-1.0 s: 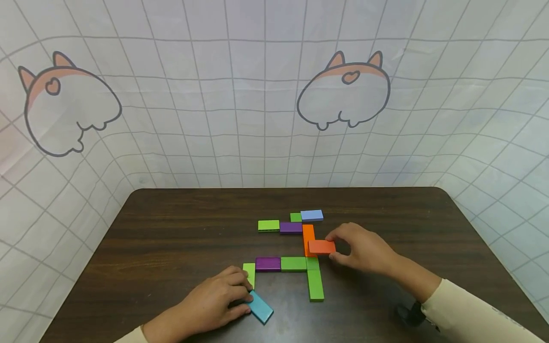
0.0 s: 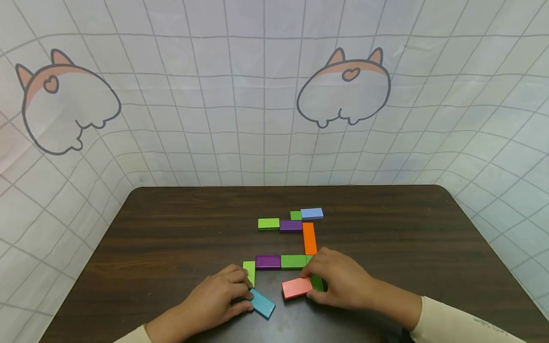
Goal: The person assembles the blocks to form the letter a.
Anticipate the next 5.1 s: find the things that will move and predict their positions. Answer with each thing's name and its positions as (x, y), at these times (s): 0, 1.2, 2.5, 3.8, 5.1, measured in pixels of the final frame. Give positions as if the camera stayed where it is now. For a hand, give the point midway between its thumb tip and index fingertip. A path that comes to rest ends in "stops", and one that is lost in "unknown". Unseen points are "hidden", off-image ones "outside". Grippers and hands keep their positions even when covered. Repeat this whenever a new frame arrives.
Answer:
red rectangular block: (297, 288) (292, 305) stops
left hand: (254, 298) (253, 300) (253, 299) (249, 314) (249, 314)
right hand: (304, 281) (298, 299) (298, 302) (308, 214) (291, 208)

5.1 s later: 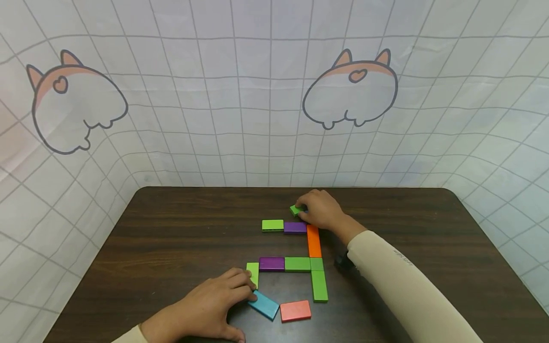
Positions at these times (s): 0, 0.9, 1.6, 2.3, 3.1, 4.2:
small green square block: (296, 210) (313, 215) (335, 255) (333, 292) (327, 312) (322, 312)
right hand: (296, 209) (312, 217) (332, 256) (331, 292) (325, 314) (320, 314)

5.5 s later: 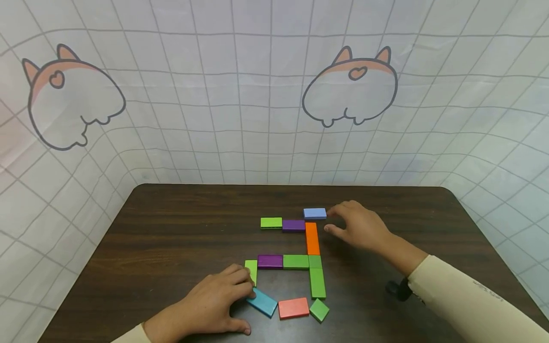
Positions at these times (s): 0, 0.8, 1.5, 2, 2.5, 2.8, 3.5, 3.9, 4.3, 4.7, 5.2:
light blue rectangular block: (315, 213) (315, 213) (321, 213) (334, 215) (341, 232) (344, 250) (345, 284) (344, 301) (350, 309) (346, 321) (343, 323)
right hand: (324, 221) (315, 211) (322, 214) (335, 217) (343, 235) (344, 253) (345, 285) (345, 303) (347, 312) (345, 324) (342, 326)

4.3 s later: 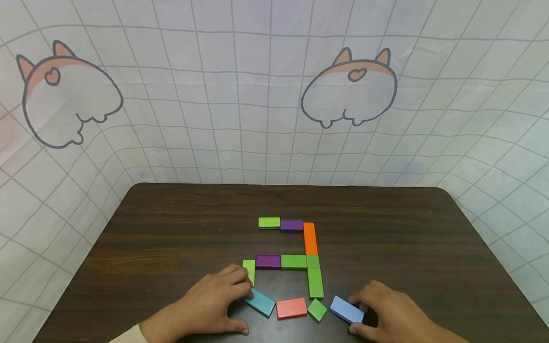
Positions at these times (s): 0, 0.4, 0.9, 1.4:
light blue rectangular block: (347, 311) (342, 322) stops
right hand: (344, 313) (341, 324) stops

